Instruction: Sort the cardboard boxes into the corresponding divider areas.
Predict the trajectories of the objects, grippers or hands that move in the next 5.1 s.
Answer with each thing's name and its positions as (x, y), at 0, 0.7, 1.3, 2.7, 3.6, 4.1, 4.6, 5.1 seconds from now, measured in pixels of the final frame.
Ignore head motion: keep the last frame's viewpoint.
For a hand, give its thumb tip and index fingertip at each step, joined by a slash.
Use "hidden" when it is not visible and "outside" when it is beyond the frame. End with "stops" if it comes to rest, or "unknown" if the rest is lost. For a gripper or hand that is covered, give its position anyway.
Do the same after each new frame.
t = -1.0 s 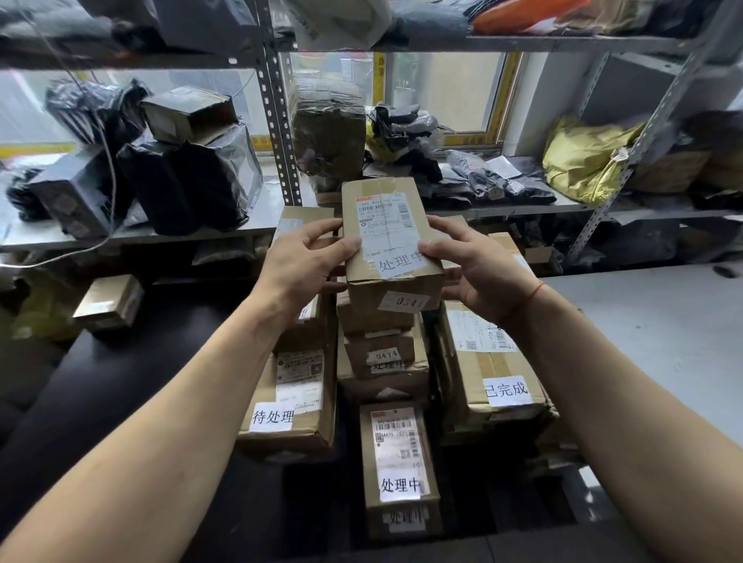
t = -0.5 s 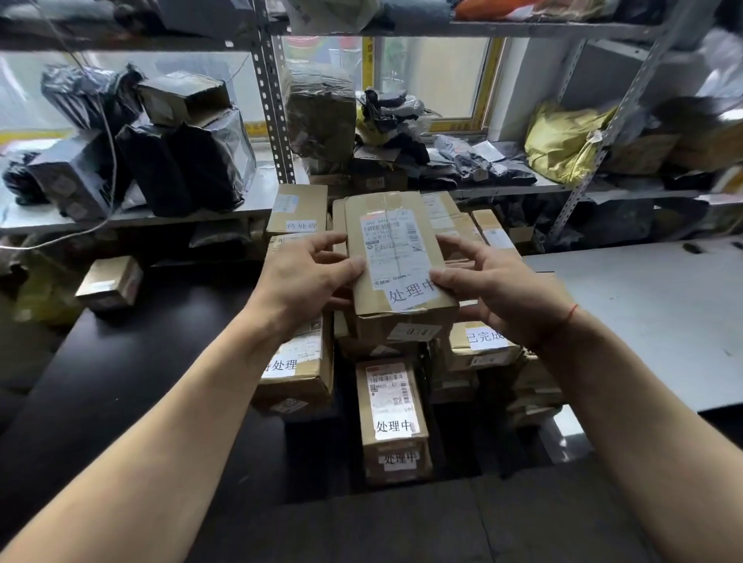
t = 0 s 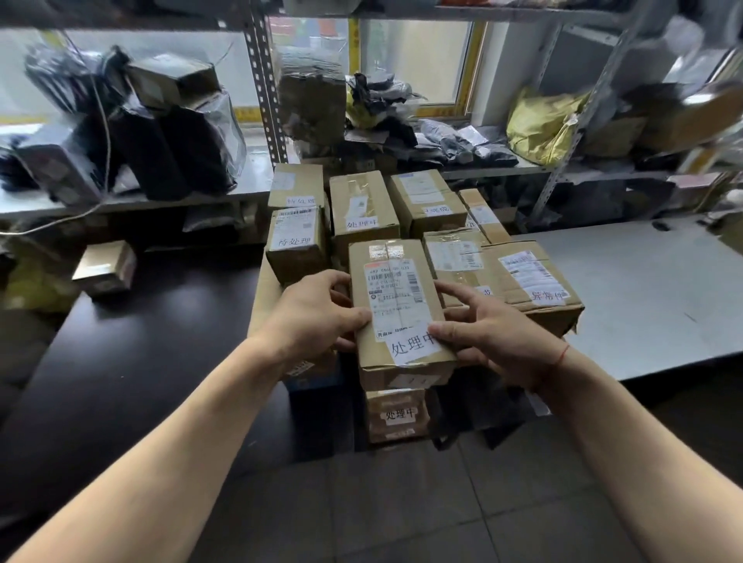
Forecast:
cardboard box with shipping label and 处理中 sticker: (398, 311) (396, 366) (397, 362) stops
small plain cardboard box with 待处理 sticker: (104, 267) (104, 267) (104, 267) (104, 267) (104, 267) (103, 268) (96, 273) (109, 292)
left hand: (371, 313)/(359, 282) (381, 365)/(367, 341) (381, 359)/(370, 331) (76, 335)/(72, 315) (69, 271)/(55, 271) (72, 273)/(73, 275) (56, 279)/(54, 281) (73, 304)/(67, 271)
right hand: (431, 331)/(426, 281) (420, 383)/(417, 338) (424, 375)/(423, 343) (141, 330)/(139, 317) (99, 268)/(116, 266) (98, 268)/(113, 271) (81, 289)/(105, 263) (95, 307)/(110, 274)

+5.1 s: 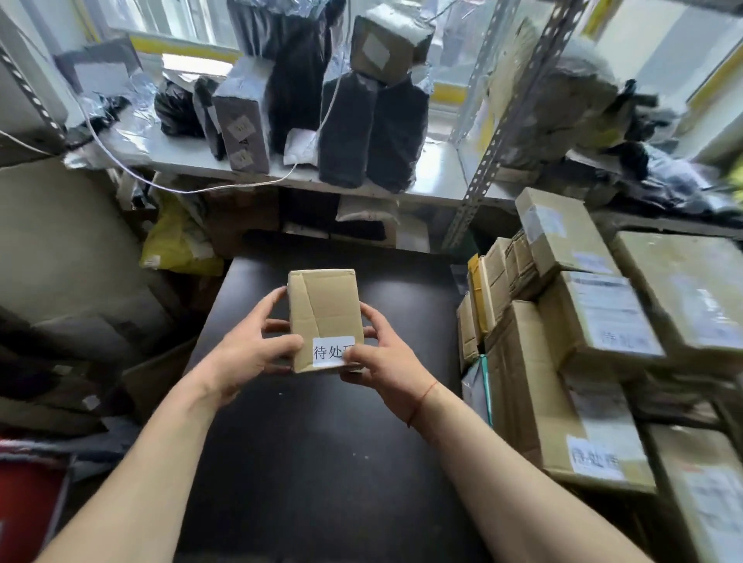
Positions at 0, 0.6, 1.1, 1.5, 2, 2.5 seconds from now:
small plain cardboard box with 待处理 sticker: (325, 319) (516, 412) (656, 448) (645, 430) (635, 424) (639, 423)
left hand: (309, 342)/(292, 288) (511, 467)/(494, 339) (685, 506)/(648, 390) (659, 472)/(652, 382) (647, 468)/(629, 382) (663, 470)/(636, 388)
right hand: (344, 359)/(346, 307) (565, 524)/(577, 401) outside/(728, 447) (736, 535)/(728, 431) (731, 523)/(716, 421) (736, 517)/(718, 437)

